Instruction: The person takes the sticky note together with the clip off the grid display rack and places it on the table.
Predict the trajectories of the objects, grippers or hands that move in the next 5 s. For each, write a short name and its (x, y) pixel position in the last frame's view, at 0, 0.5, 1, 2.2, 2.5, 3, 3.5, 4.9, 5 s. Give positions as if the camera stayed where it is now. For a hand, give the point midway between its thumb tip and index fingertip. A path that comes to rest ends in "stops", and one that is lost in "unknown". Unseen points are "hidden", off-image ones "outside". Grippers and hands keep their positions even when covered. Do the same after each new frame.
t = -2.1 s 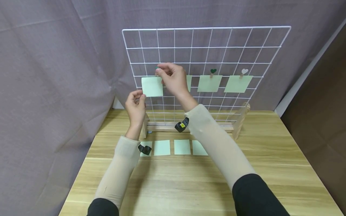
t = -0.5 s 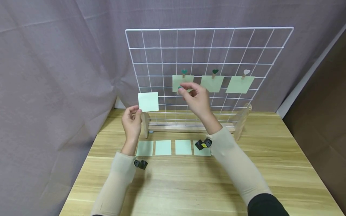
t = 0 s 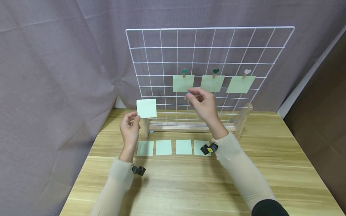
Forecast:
pale green sticky note: (146, 109) (146, 114) (144, 120) (142, 137) (141, 141) (141, 146) (139, 154) (143, 165) (143, 165)
teal heart clip: (187, 95) (194, 100) (204, 108) (212, 126) (213, 129) (213, 137) (213, 143) (216, 155) (217, 156)
left hand: (145, 115) (143, 121) (142, 127) (139, 143) (139, 147) (138, 152) (136, 159) (141, 168) (141, 168)
right hand: (193, 93) (200, 99) (209, 105) (218, 123) (218, 128) (218, 136) (218, 140) (221, 154) (221, 154)

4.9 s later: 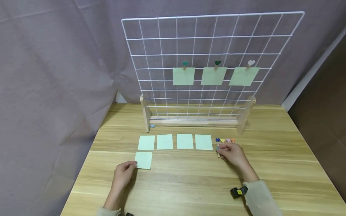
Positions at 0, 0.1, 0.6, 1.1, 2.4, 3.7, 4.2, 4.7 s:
left hand: (142, 163) (142, 163) (142, 162) (143, 162) (160, 129) (169, 105) (172, 98) (175, 88)
right hand: (223, 149) (223, 149) (224, 149) (225, 148) (209, 119) (201, 89) (197, 79) (193, 70)

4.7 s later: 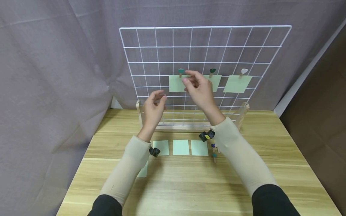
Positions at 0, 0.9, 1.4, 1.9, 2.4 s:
pale green sticky note: (178, 83) (178, 83) (177, 84) (177, 85) (176, 91)
left hand: (171, 94) (176, 86) (175, 86) (174, 88) (172, 93)
right hand: (189, 77) (186, 70) (184, 71) (184, 71) (189, 73)

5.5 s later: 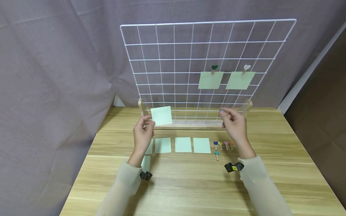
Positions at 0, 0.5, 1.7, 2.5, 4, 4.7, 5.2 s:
pale green sticky note: (162, 116) (161, 120) (155, 128) (157, 140) (163, 161) stops
teal heart clip: (221, 111) (223, 116) (225, 128) (224, 138) (223, 148) (223, 152) (222, 153)
left hand: (159, 119) (159, 123) (153, 131) (155, 143) (162, 161) (163, 162) (165, 162)
right hand: (225, 111) (228, 116) (229, 126) (228, 136) (227, 146) (228, 150) (227, 152)

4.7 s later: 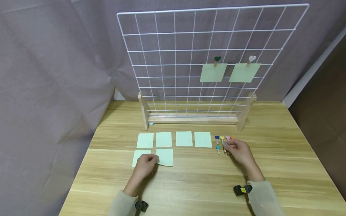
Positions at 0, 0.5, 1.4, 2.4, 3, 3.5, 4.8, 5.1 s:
left hand: (164, 157) (165, 157) (164, 158) (166, 151) (170, 141) (175, 130) (185, 110) (188, 105)
right hand: (230, 145) (229, 147) (229, 145) (231, 139) (229, 132) (229, 125) (228, 101) (229, 93)

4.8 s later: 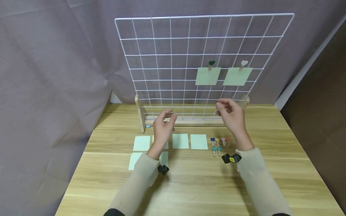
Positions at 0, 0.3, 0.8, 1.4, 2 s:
left hand: (181, 112) (184, 107) (185, 99) (194, 92) (201, 84)
right hand: (223, 103) (223, 95) (223, 85) (219, 70) (217, 61)

